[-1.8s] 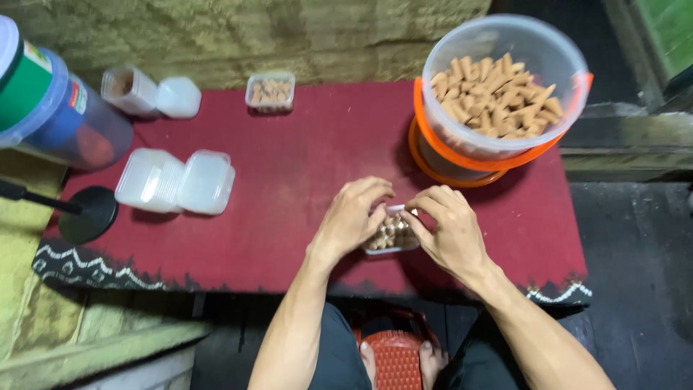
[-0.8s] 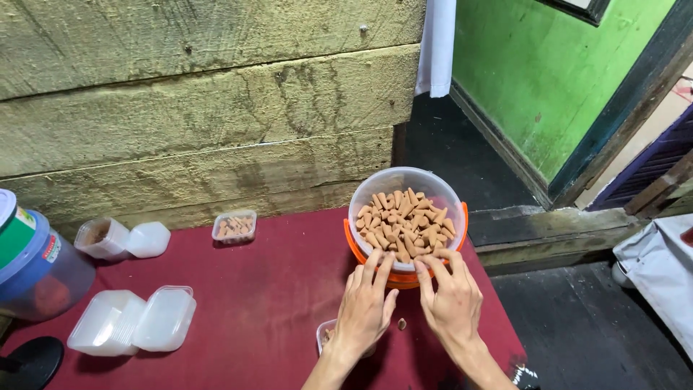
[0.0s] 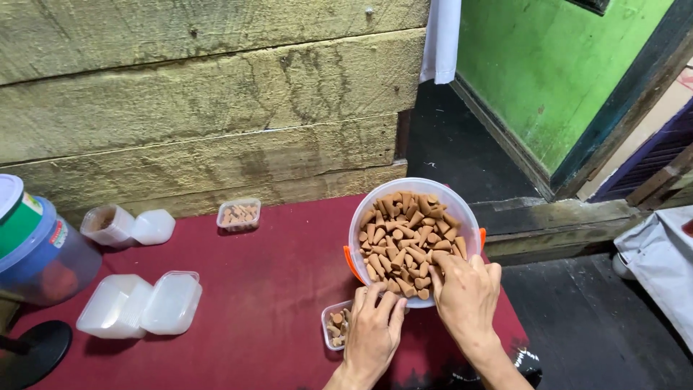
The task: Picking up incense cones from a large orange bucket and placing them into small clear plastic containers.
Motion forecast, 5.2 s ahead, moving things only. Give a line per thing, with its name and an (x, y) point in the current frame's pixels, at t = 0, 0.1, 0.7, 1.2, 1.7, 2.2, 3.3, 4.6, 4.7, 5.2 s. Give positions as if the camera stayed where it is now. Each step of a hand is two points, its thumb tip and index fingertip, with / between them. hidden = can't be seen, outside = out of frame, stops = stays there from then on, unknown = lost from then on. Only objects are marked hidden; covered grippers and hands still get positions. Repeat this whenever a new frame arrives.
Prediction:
clear bucket of incense cones with orange handle: (414, 243) (414, 243) (409, 232) (409, 216) (409, 204) stops
brown incense cone: hidden hidden hidden (410, 273) (409, 264) (390, 276) (335, 321) (339, 316) stops
left hand: (404, 302)/(398, 303) (404, 303)/(398, 305) (400, 293)/(399, 286) (386, 288)/(397, 250) (388, 272)/(398, 229) (350, 291)/(357, 281) (341, 344)/(334, 329) (334, 335)/(335, 325) stops
right hand: (431, 266)/(436, 258) (432, 265)/(433, 260) (420, 278)/(424, 274) (413, 273)/(413, 265) (411, 266)/(412, 259) (389, 282)/(390, 279) (348, 336)/(343, 328) (348, 327)/(347, 333) stops

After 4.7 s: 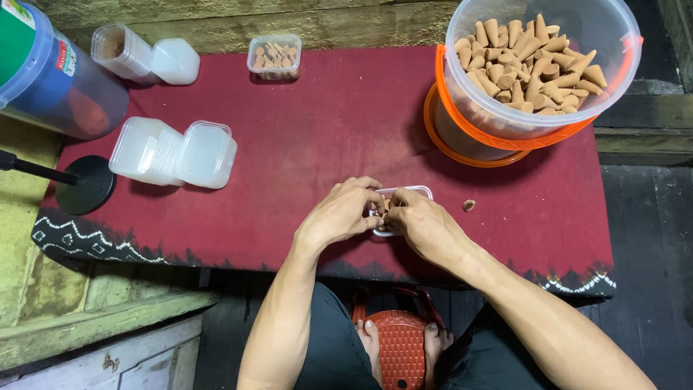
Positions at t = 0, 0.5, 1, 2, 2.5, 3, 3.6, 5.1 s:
clear bucket of incense cones with orange handle: (536, 69) (536, 69) (536, 69) (536, 69) (536, 69) (536, 69) (536, 80) (512, 151)
left hand: (377, 225)/(379, 216) (379, 223)/(380, 213) (376, 215)/(374, 211) (377, 212)/(382, 195) (395, 190)/(405, 171) (491, 178)/(520, 130) (500, 186)/(508, 139) (464, 230)/(458, 228)
right hand: (395, 220)/(391, 228) (395, 221)/(393, 227) (397, 216)/(398, 224) (402, 209)/(388, 211) (415, 209)/(412, 199) (528, 158)/(558, 132) (537, 158)/(559, 134) (508, 130)/(521, 110)

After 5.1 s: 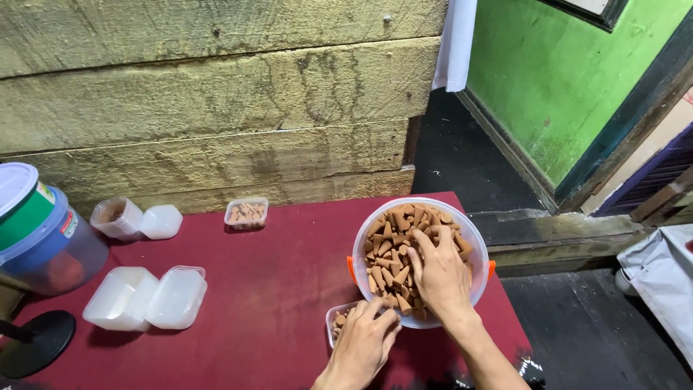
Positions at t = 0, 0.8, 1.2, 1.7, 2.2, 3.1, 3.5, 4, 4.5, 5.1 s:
clear bucket of incense cones with orange handle: (420, 262) (423, 269) (423, 268) (423, 265) (425, 267) (425, 265) (421, 243) (422, 222) (427, 213) (428, 207)
brown incense cone: hidden hidden hidden hidden hidden (402, 234) (407, 259) hidden hidden (395, 264)
left hand: (400, 327)/(396, 326) (401, 335)/(395, 332) (400, 333)/(395, 331) (403, 334)/(395, 330) (406, 336)/(397, 332) (407, 337)/(400, 327) (407, 317)/(407, 300) (407, 289)/(410, 262) (412, 285)/(410, 233) (377, 291)/(380, 269)
right hand: (410, 248)/(415, 235) (412, 232)/(415, 222) (428, 232)/(421, 230) (420, 240)/(420, 234) (414, 230)/(415, 223) (401, 238)/(400, 230) (415, 260)/(407, 251) (422, 271)/(419, 254) (428, 240)/(428, 227) (393, 271)/(396, 256)

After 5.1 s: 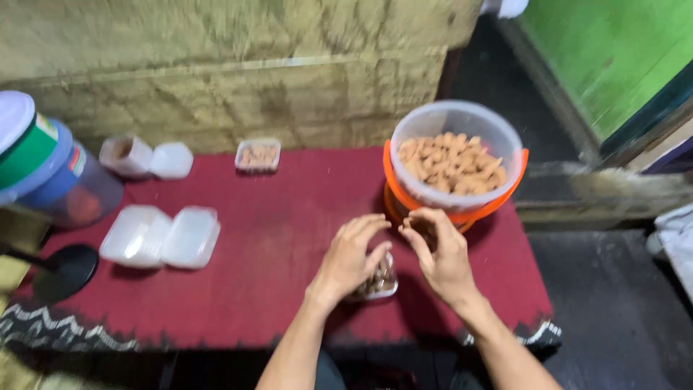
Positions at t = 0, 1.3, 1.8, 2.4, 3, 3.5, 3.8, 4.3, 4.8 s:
clear bucket of incense cones with orange handle: (454, 163) (454, 163) (454, 163) (454, 163) (454, 163) (454, 163) (453, 157) (451, 174) (444, 200)
brown incense cone: (408, 222) (360, 264) (355, 265) hidden hidden hidden hidden hidden hidden
left hand: (387, 247)/(391, 225) (350, 272)/(350, 267) (348, 279)/(350, 266) (347, 282)/(350, 266) (364, 247)/(369, 225) (419, 233)/(428, 198) (423, 232)/(432, 186) (435, 236)/(420, 216) (419, 248)/(408, 253)
right hand: (405, 229)/(410, 213) (367, 274)/(367, 267) (367, 275)/(365, 274) (367, 279)/(366, 274) (393, 250)/(390, 244) (446, 208)/(461, 199) (444, 209)/(465, 185) (449, 216)/(461, 209) (433, 239)/(446, 236)

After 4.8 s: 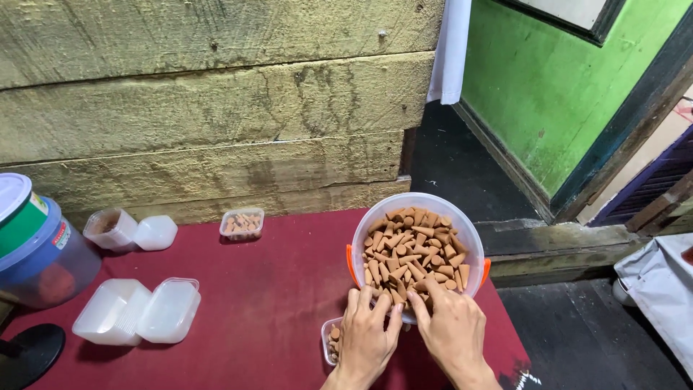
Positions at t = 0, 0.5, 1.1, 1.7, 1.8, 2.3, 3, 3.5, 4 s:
clear bucket of incense cones with orange handle: (418, 258) (419, 263) (422, 279) (429, 290) (428, 290) (429, 293) (436, 299) (439, 291) (438, 279)
left hand: (399, 304)/(390, 309) (398, 312)/(391, 310) (393, 330)/(389, 319) (395, 347)/(389, 339) (395, 347)/(389, 337) (397, 344)/(388, 337) (402, 333)/(391, 324) (424, 366)/(394, 325) (414, 342)/(396, 324)
right hand: (411, 295)/(423, 291) (407, 295)/(417, 289) (396, 267)/(397, 250) (396, 264)/(395, 253) (404, 268)/(398, 262) (394, 262)/(402, 258) (400, 253)/(407, 250) (399, 249)/(403, 240) (414, 272)/(415, 260)

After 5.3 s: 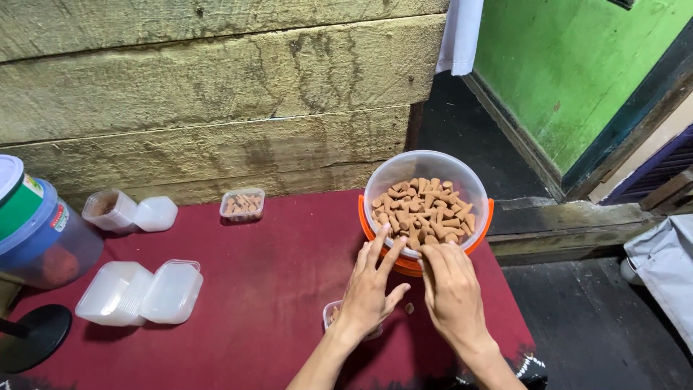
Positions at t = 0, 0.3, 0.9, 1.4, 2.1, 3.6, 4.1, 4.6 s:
brown incense cone: hidden hidden (407, 258) (371, 300) (352, 309) (351, 308) hidden hidden
left hand: (408, 287)/(403, 238) (418, 280)/(410, 225) (394, 286)/(389, 251) (352, 306)/(354, 292) (342, 331)/(348, 316) (345, 333)/(349, 315) (357, 308)/(361, 289) (408, 282)/(409, 244)
right hand: (422, 263)/(422, 248) (432, 247)/(428, 234) (410, 263)/(409, 247) (377, 316)/(372, 300) (366, 326)/(358, 322) (353, 333)/(356, 333) (373, 310)/(377, 305) (425, 255)/(432, 257)

